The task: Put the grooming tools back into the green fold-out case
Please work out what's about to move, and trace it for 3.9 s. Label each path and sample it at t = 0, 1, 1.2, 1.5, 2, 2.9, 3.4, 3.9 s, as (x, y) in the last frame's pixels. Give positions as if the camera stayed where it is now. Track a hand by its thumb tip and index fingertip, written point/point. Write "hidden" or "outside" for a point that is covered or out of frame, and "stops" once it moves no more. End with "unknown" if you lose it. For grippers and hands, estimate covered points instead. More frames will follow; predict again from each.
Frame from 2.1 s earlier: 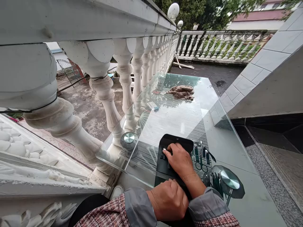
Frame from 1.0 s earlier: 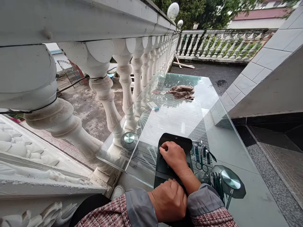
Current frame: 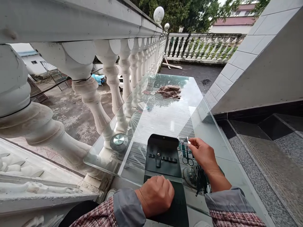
small green nail clipper: (187, 143) (185, 150) (186, 147) stops
slim green manicure pick: hidden hidden hidden hidden hidden (201, 174) (207, 169) (173, 165)
left hand: (168, 190)/(169, 184) (169, 192)/(171, 184) (169, 192)/(171, 184) (169, 191)/(171, 183) (171, 189)/(172, 186) outside outside/(181, 220) (176, 223)/(179, 211)
right hand: (188, 144)/(188, 142) (186, 154)/(185, 152) (193, 148)/(192, 147) (218, 152)/(217, 152) (205, 172)/(212, 181) (201, 168)/(208, 178) (205, 163)/(210, 171) (175, 159)/(176, 153)

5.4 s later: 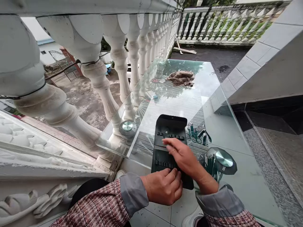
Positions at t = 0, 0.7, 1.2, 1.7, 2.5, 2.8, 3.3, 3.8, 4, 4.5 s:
metal nail file: hidden hidden hidden hidden hidden hidden (200, 163) (209, 151) (186, 153) (178, 150)
left hand: (179, 192)/(181, 183) (181, 187)/(186, 178) (182, 193)/(188, 184) (184, 203)/(187, 193) unknown
right hand: (169, 144)/(163, 141) (217, 163)/(219, 166) (214, 162)/(214, 164) (205, 159)/(205, 162) (203, 158)/(204, 160) (203, 157)/(203, 160) (205, 157)/(201, 159) (211, 145)/(208, 144) (189, 146)/(187, 146) (178, 144)/(178, 146)

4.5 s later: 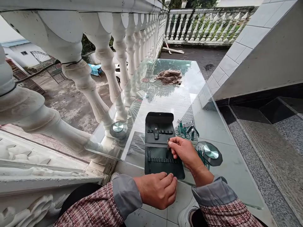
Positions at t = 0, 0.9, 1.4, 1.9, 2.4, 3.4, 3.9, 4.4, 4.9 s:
metal nail file: (168, 148) (167, 149) (167, 153) stops
right hand: (168, 142)/(168, 144) (169, 146)/(167, 147) (170, 146)/(167, 149) (175, 145)/(171, 146) (213, 150)/(212, 152) (212, 160)/(212, 163) (231, 159)/(235, 163) (202, 156)/(207, 161) (202, 157)/(209, 165)

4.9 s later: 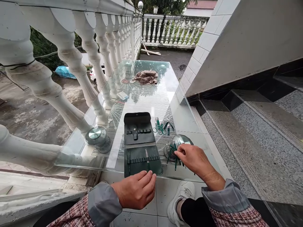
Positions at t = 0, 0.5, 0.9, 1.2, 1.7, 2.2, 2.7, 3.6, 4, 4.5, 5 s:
green tweezers: hidden hidden hidden hidden (176, 149) (174, 147) (165, 149) (154, 144) (151, 146) stops
right hand: (177, 151)/(182, 157) (179, 152)/(181, 156) (177, 152)/(180, 156) (177, 152)/(180, 154) (178, 150)/(179, 154) (177, 151)/(179, 156) (166, 150)/(165, 147) (152, 145)/(153, 146) (149, 148)/(152, 141) (152, 147)/(152, 147) (152, 147)/(153, 149)

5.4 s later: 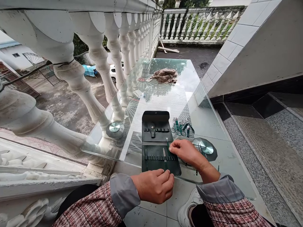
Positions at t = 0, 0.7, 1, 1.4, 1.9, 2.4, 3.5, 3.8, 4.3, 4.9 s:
green tweezers: (168, 144) (169, 149) (169, 151) (169, 152) (170, 153) (170, 153) (170, 147) (169, 147) (169, 147) (170, 153)
right hand: (171, 149)/(173, 152) (172, 141)/(166, 143) (168, 142)/(170, 145) (169, 142)/(171, 146) (170, 141)/(171, 146) (169, 142)/(172, 145) (171, 134)/(172, 139) (168, 137)/(169, 142) (172, 138)/(168, 138) (172, 146)/(170, 148)

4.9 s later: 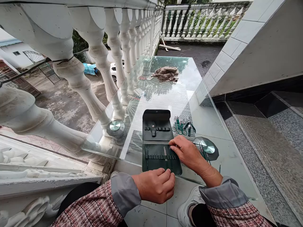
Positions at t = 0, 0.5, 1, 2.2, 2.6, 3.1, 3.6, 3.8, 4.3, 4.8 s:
slim green cuticle tool: hidden hidden hidden (200, 150) (202, 143) (179, 141) (171, 141) (170, 143) (169, 147) (168, 152)
right hand: (173, 145)/(170, 147) (175, 144)/(172, 145) (211, 146)/(210, 148) (204, 154)/(204, 158) (205, 147)/(205, 150) (177, 142)/(177, 135) (169, 142)/(168, 136) (168, 142)/(167, 137) (169, 141)/(166, 138) (169, 145)/(165, 145)

